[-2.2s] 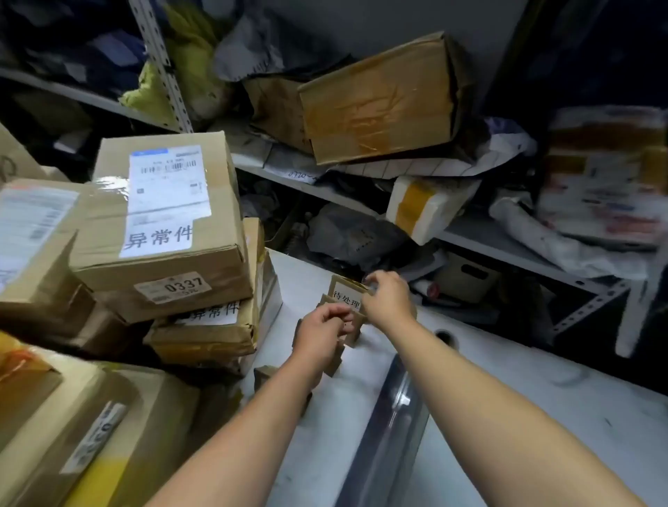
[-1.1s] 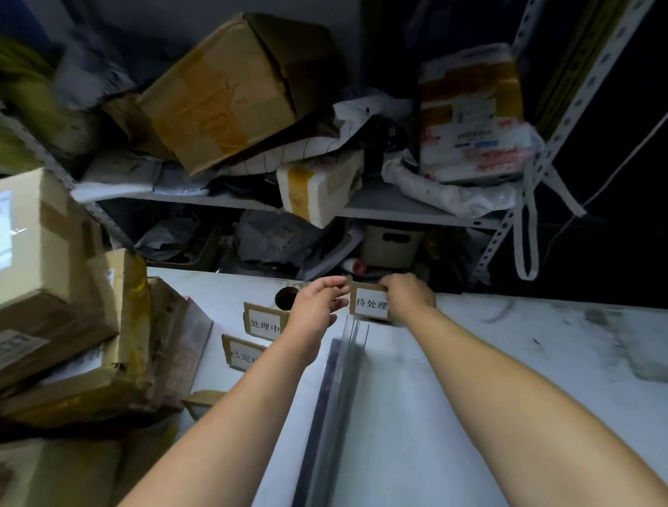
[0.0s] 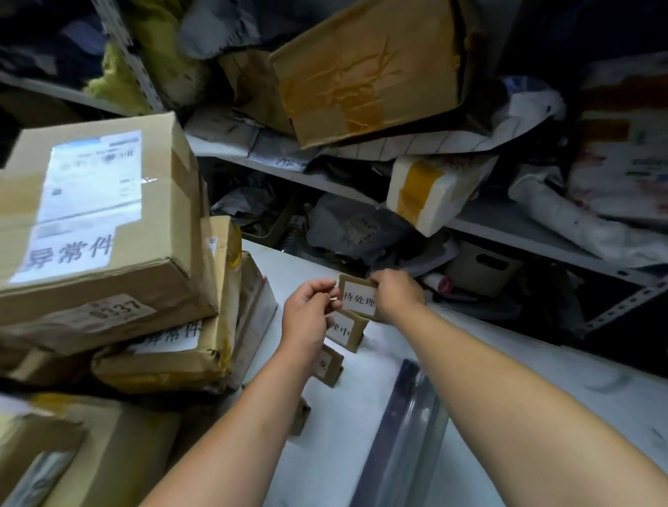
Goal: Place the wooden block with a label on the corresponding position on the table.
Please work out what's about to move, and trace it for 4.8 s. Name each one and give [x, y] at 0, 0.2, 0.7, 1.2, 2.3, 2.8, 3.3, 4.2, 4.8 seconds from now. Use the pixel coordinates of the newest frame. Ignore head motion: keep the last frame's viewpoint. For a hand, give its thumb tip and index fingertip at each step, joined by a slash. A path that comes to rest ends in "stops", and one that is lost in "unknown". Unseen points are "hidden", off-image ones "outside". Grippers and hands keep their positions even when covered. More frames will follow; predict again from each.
brown sign labeled 处理中: [343, 328] [343, 328] [340, 336] [351, 308] [464, 342] [453, 337] [458, 350] [455, 339] [462, 340]
brown sign labeled 已完成: [326, 365] [326, 365] [326, 365] [326, 365] [326, 365] [326, 365] [326, 365] [326, 365] [317, 383]
left hand: [323, 298]/[335, 283] [322, 302]/[337, 289] [317, 319]/[331, 305] [324, 306]/[302, 275] [464, 325]/[472, 310] [410, 353]/[424, 334] [359, 362]/[377, 347] [376, 360]/[395, 351] [299, 372]/[312, 359]
right hand: [380, 290]/[371, 291] [377, 297]/[374, 279] [347, 322]/[350, 311] [373, 307]/[359, 291] [481, 343]/[465, 331] [480, 323]/[462, 299] [479, 327]/[466, 312] [485, 336]/[468, 317] [326, 345]/[329, 324]

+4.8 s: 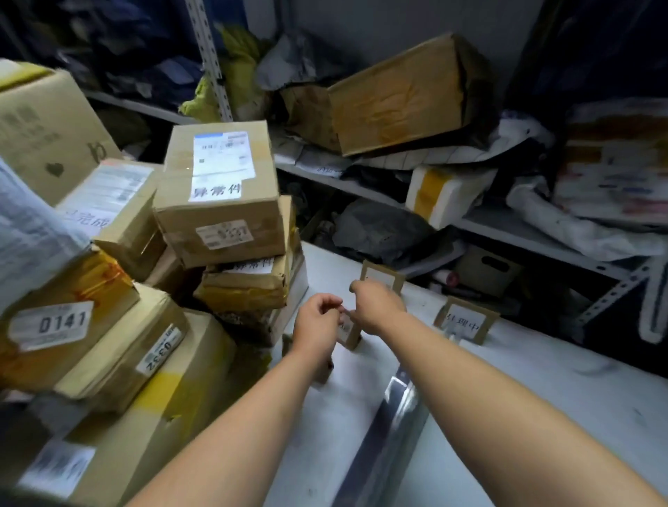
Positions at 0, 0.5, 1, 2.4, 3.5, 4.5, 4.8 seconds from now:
brown sign labeled 已完成: [347, 328] [343, 306] [547, 359] [626, 388] [620, 385] stops
brown sign labeled 异常件: [322, 369] [322, 369] [322, 369] [322, 369] [322, 369] [313, 334] [431, 366]
left hand: [335, 313]/[346, 303] [325, 308]/[327, 294] [513, 358]/[523, 352] [605, 416]/[635, 407] [372, 440]/[386, 414] [309, 360]/[290, 343] [406, 370]/[385, 344]
right hand: [354, 305]/[356, 291] [363, 312]/[355, 304] [565, 365]/[551, 338] [647, 405]/[650, 385] [406, 392]/[398, 347] [328, 336]/[325, 327] [445, 369]/[442, 359]

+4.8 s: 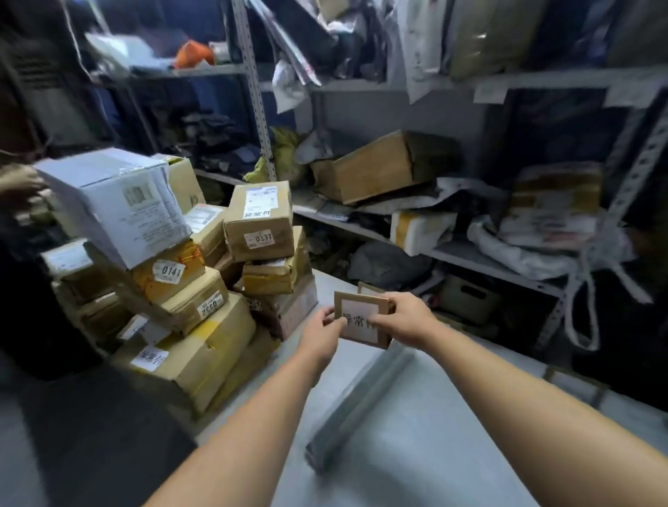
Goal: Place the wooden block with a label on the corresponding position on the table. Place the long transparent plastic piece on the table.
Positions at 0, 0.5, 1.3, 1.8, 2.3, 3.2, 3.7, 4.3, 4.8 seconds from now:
brown sign labeled 异常件: [361, 319] [639, 394] outside outside outside outside outside hidden hidden
left hand: [343, 318]/[337, 308] [635, 401]/[611, 376] outside outside outside outside outside [342, 396]/[348, 371] [110, 421]/[125, 402]
right hand: [369, 320]/[368, 315] [657, 399]/[658, 380] outside outside outside outside outside [386, 351]/[374, 334] [170, 376]/[172, 358]

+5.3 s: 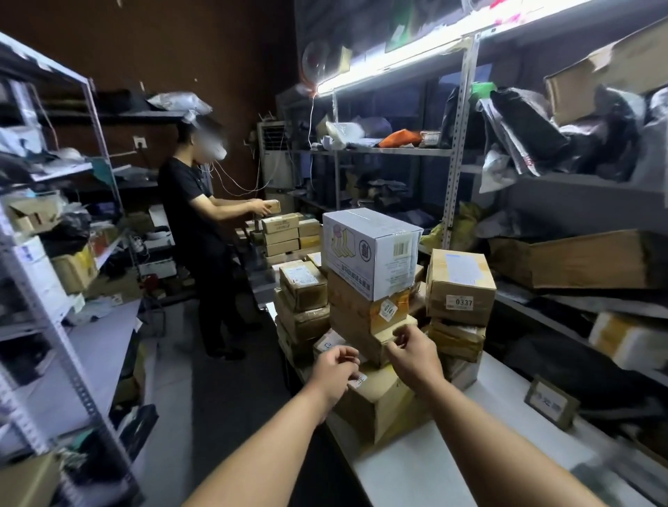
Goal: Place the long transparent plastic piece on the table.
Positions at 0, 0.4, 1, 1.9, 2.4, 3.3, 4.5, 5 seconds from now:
stack of long transparent plastic dividers: [605, 481] [605, 481] [605, 481] [605, 481] [605, 481] [605, 481] outside [541, 492]
left hand: [353, 368]/[360, 358] [344, 309]/[351, 302] [337, 272]/[344, 266] [348, 250]/[362, 257] [349, 269]/[358, 267] [410, 322]/[419, 327] [540, 491]/outside [521, 461]/[531, 474]
right hand: [388, 341]/[392, 338] [371, 290]/[418, 261] [353, 266]/[401, 237] [364, 258]/[425, 237] [358, 268]/[416, 248] [419, 311]/[485, 298] [567, 462]/[603, 463] [573, 465]/[598, 442]

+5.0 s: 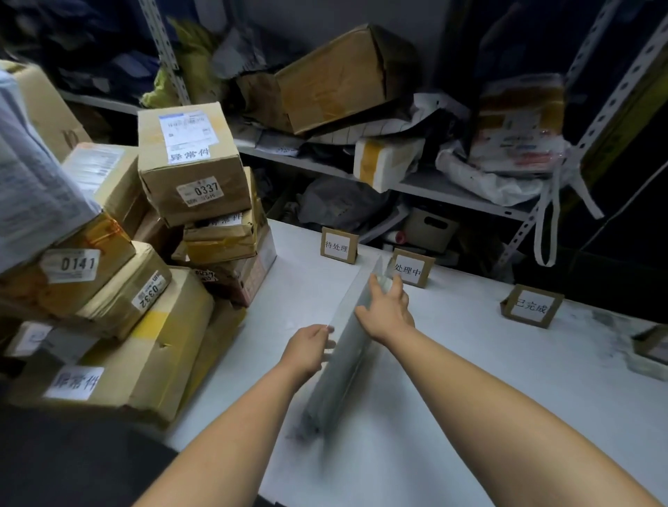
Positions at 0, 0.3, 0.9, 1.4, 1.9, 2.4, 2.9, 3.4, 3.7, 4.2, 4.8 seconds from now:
stack of long transparent plastic dividers: [342, 355] [342, 351] [343, 358] [344, 345] [347, 341] [350, 338] [351, 348] [367, 368] [364, 372] [369, 375] [382, 377]
single long transparent plastic divider: hidden hidden hidden [326, 330] [328, 324] [337, 313] [336, 318] [333, 324] [335, 327] [333, 330] [340, 324]
left hand: [324, 331]/[334, 333] [320, 332]/[330, 298] [345, 329]/[342, 335] [347, 292]/[335, 304] [334, 277]/[328, 285] [349, 297]/[348, 295] [352, 303]/[344, 300] [341, 305]/[338, 322] [343, 317]/[338, 309] [335, 320]/[337, 318] [346, 316]/[348, 307]
right hand: [362, 305]/[374, 273] [371, 298]/[373, 273] [373, 297]/[364, 292] [379, 278]/[379, 246] [372, 294]/[380, 263] [374, 292]/[390, 259] [380, 309]/[396, 291] [401, 329]/[430, 297] [394, 325]/[419, 290] [391, 337]/[424, 294] [402, 339]/[425, 292]

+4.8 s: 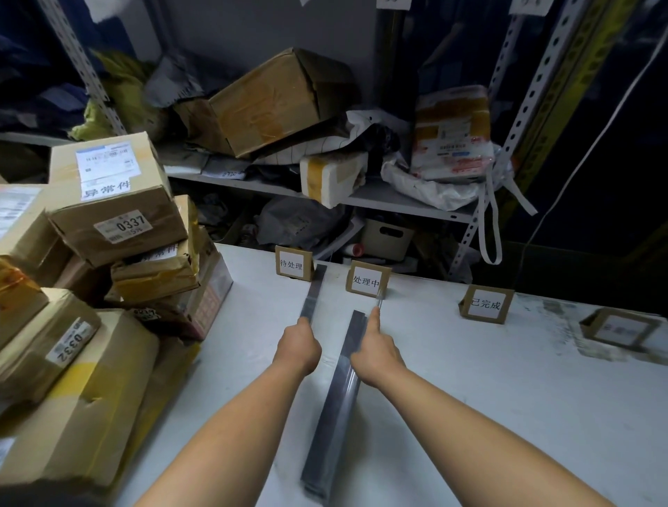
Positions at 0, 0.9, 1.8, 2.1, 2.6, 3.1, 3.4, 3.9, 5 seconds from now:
single long transparent plastic divider: [297, 347] [305, 361] [316, 366] [310, 365] [304, 356] [291, 348] stops
left hand: [303, 338]/[305, 328] [307, 350]/[313, 345] [328, 363]/[315, 343] [309, 361]/[309, 352] [301, 351]/[301, 323] [285, 343]/[292, 340] [290, 342]/[290, 348] [297, 359]/[293, 346] [304, 355]/[297, 340]
right hand: [361, 355]/[380, 303] [360, 358]/[385, 309] [339, 365]/[366, 323] [353, 370]/[378, 324] [349, 363]/[373, 313] [347, 353]/[374, 307] [338, 356]/[371, 310] [343, 359]/[371, 312] [342, 364]/[371, 314]

